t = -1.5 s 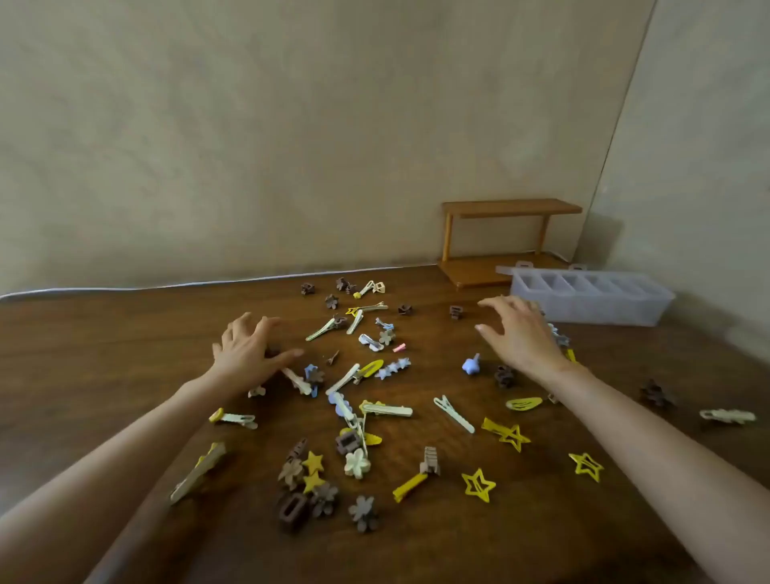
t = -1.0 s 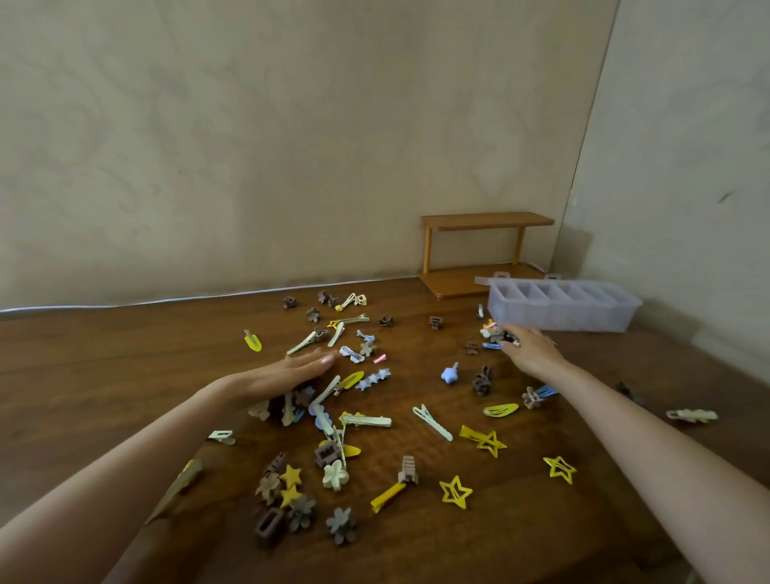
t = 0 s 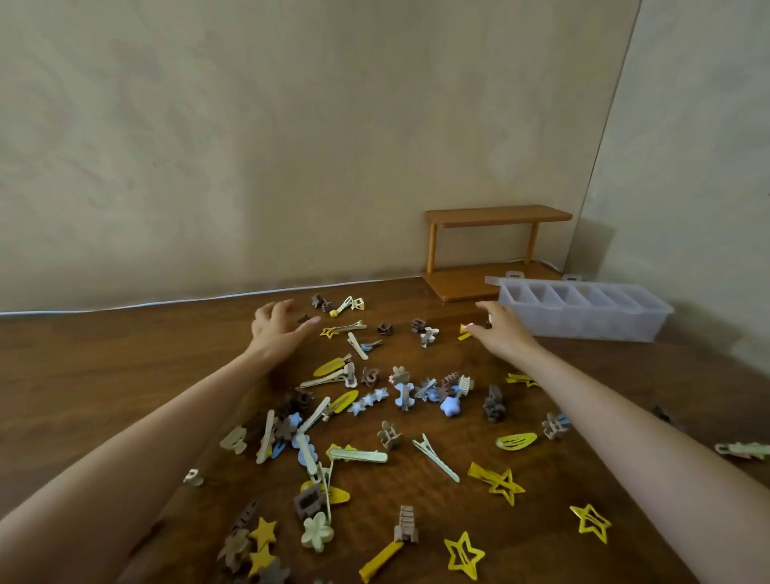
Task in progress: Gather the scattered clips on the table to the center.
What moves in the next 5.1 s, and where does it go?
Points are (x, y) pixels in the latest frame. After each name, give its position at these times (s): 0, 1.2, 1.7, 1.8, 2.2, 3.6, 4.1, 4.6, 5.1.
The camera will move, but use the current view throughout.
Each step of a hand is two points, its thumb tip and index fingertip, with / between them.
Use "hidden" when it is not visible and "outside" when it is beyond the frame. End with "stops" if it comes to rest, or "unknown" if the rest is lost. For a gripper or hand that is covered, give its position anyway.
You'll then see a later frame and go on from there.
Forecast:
pile of assorted hair clips: (367, 427) (366, 428) (368, 432) (366, 433) (391, 433) (403, 468) (399, 421) (404, 422) (405, 428)
left hand: (318, 320)/(297, 302) (387, 338)/(395, 339) (242, 488)/(266, 406) (248, 512)/(272, 410) (376, 413)/(355, 359) outside/(330, 436) (447, 501)/(373, 383) (361, 383)/(339, 356) (368, 359)/(360, 342)
right hand: (466, 323)/(474, 302) (486, 354)/(482, 338) (543, 392)/(557, 370) (525, 386)/(540, 369) (451, 361)/(459, 341) (566, 509)/(549, 401) (440, 492)/(455, 381) (429, 471)/(461, 393) (445, 375)/(442, 356)

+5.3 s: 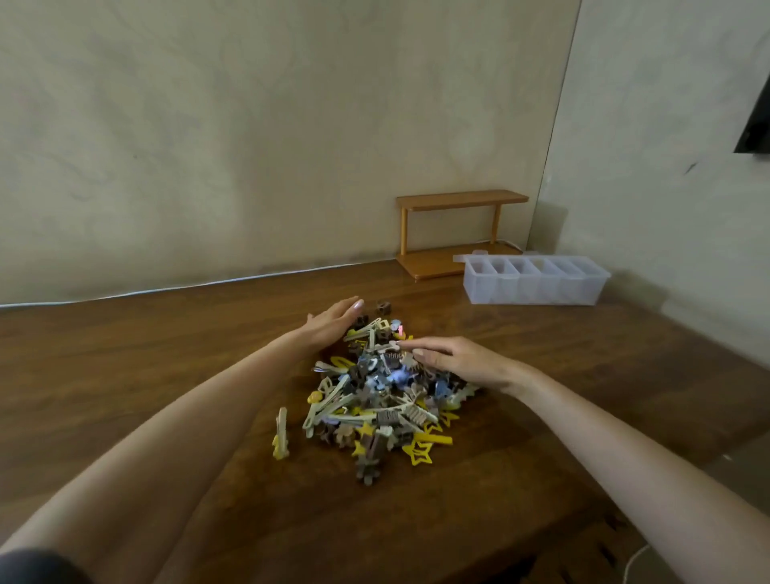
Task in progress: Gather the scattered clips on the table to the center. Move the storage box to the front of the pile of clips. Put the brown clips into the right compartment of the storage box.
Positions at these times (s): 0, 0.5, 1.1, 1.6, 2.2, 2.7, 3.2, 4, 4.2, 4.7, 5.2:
clear plastic storage box: (534, 279) (534, 278) (486, 297) (426, 314) (400, 317) (396, 317) (397, 321) (393, 320) (397, 320) (395, 320) (391, 319)
pile of assorted hair clips: (379, 391) (384, 404) (382, 419) stops
dark brown claw clip: hidden hidden hidden hidden (429, 364) (451, 313) hidden hidden hidden hidden hidden
small brown claw clip: hidden hidden hidden hidden hidden hidden hidden (436, 318) (473, 303) hidden hidden
left hand: (363, 304)/(359, 301) (413, 318)/(425, 333) (400, 325)/(410, 333) (336, 341)/(325, 313) (339, 333)/(335, 324) (339, 329)/(337, 331) (336, 331)/(334, 333) (332, 332)/(322, 320) (333, 332)/(324, 321) (333, 330)/(318, 322) (330, 330)/(313, 306)
right hand: (409, 354)/(395, 342) (474, 300)/(481, 270) (422, 299)/(404, 274) (484, 299)/(489, 286) (417, 354)/(420, 354) (457, 311)/(455, 311) (454, 317)/(447, 311) (438, 321)/(439, 316) (477, 303)/(481, 291) (405, 356)/(396, 349) (406, 366)/(402, 340)

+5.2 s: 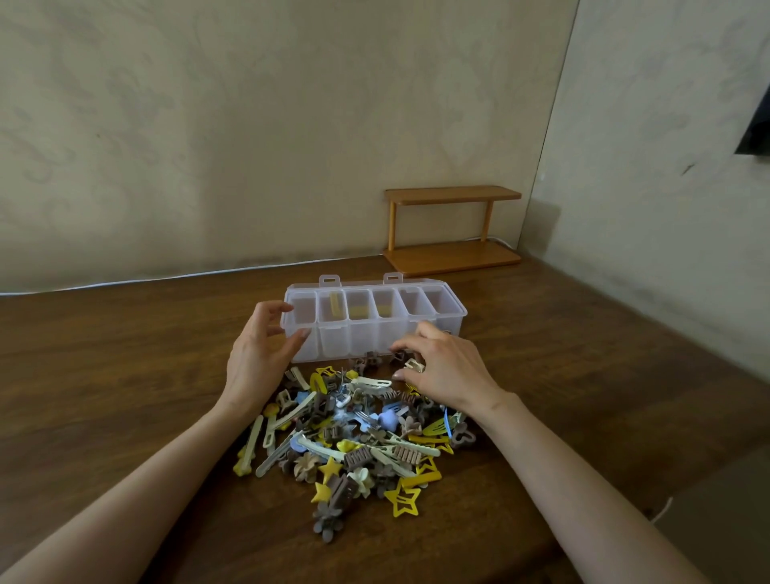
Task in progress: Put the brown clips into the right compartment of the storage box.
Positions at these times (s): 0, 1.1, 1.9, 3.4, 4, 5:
cream claw clip: (410, 370) (410, 370) (452, 304) (438, 325) stops
small brown hair clip: hidden hidden hidden hidden (402, 388) (400, 310)
left hand: (307, 330)/(289, 304) (351, 366)/(364, 357) (368, 375)/(368, 373) (413, 375)/(418, 371) (406, 392)/(415, 387) (404, 313)/(400, 302)
right hand: (388, 370)/(385, 342) (459, 306)/(456, 294) (451, 312)/(450, 296) (450, 359)/(445, 363) (448, 372)/(438, 365) (451, 366)/(449, 359)

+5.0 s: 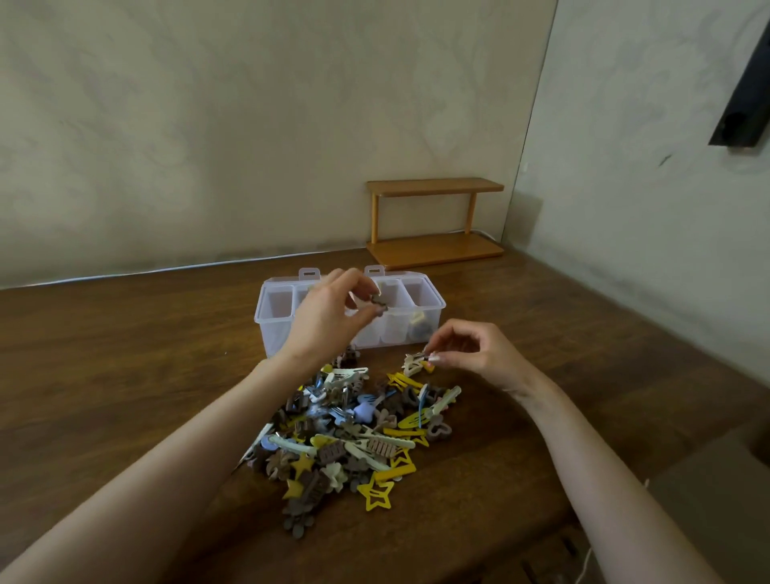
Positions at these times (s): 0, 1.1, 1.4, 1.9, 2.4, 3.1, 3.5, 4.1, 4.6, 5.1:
taupe flower claw clip: hidden hidden hidden (378, 366) (397, 327) hidden hidden hidden hidden hidden
small taupe claw clip: hidden hidden hidden hidden hidden hidden hidden (419, 360) (425, 292) hidden
left hand: (381, 306)/(376, 294) (349, 354)/(346, 339) (355, 362)/(363, 352) (334, 354)/(344, 344) (356, 361)/(367, 348) (359, 360)/(364, 344) (363, 357)/(366, 349) (394, 381)/(403, 365) (388, 386)/(390, 377) (393, 385)/(395, 377)
right hand: (428, 359)/(426, 351) (425, 361)/(411, 343) (408, 365)/(409, 352) (373, 364)/(376, 355) (407, 331)/(398, 329) (421, 308)/(412, 303) (434, 384)/(419, 374) (421, 354)/(414, 349) (420, 294)/(423, 283) (435, 317)/(429, 308)

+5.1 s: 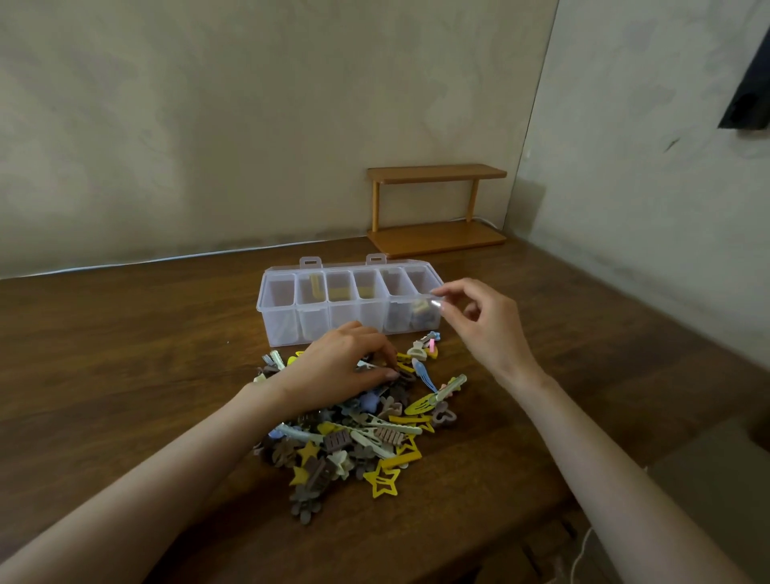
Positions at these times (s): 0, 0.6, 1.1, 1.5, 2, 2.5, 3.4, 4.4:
tan flower claw clip: hidden hidden (362, 379) (364, 381) (381, 294) (395, 291) stops
dark brown claw clip: hidden hidden hidden hidden (394, 387) (412, 355) hidden hidden
left hand: (397, 372)/(398, 364) (432, 414)/(432, 381) (372, 359)/(381, 353) (368, 386)/(372, 373) (381, 292)/(377, 288) (368, 273)/(369, 261) (357, 329)/(363, 320) (335, 370)/(354, 360)
right hand: (439, 304)/(432, 295) (448, 343)/(434, 340) (436, 362)/(425, 356) (432, 365)/(421, 360) (390, 394)/(390, 377) (408, 366)/(412, 349) (420, 285)/(414, 278) (390, 368)/(383, 352)

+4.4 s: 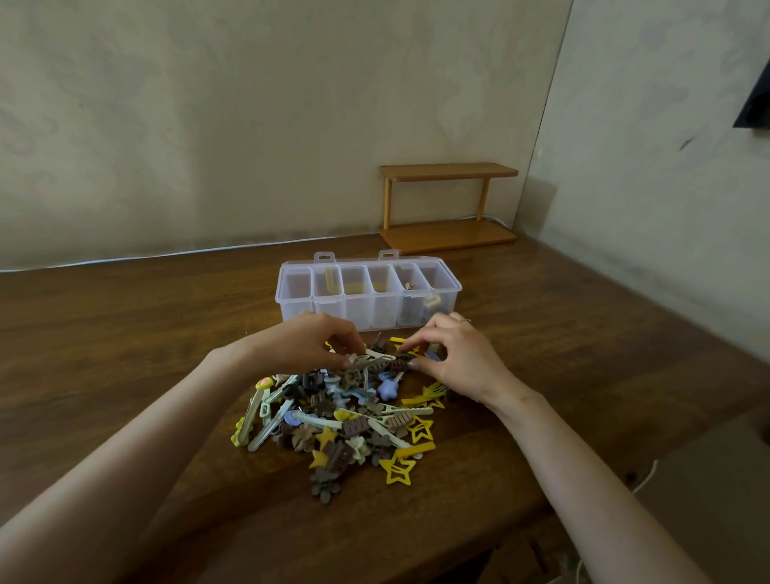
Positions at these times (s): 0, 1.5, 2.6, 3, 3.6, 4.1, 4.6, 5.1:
pile of assorted hair clips: (346, 408) (346, 408) (365, 395) (388, 357) (377, 370) (382, 379) stops
brown square claw clip: hidden hidden hidden hidden hidden (387, 333) (375, 335) (461, 278)
left hand: (351, 361)/(369, 351) (359, 351)/(378, 328) (359, 474)/(354, 339) (399, 380)/(372, 310) (351, 417)/(369, 328) (365, 353)/(362, 332) (375, 346)/(378, 323) (392, 385)/(394, 354)
right hand: (404, 360)/(397, 345) (400, 359)/(399, 346) (379, 427)/(378, 338) (411, 350)/(403, 318) (412, 353)/(399, 343) (395, 327)/(384, 324) (383, 338)/(381, 332) (455, 289)/(459, 299)

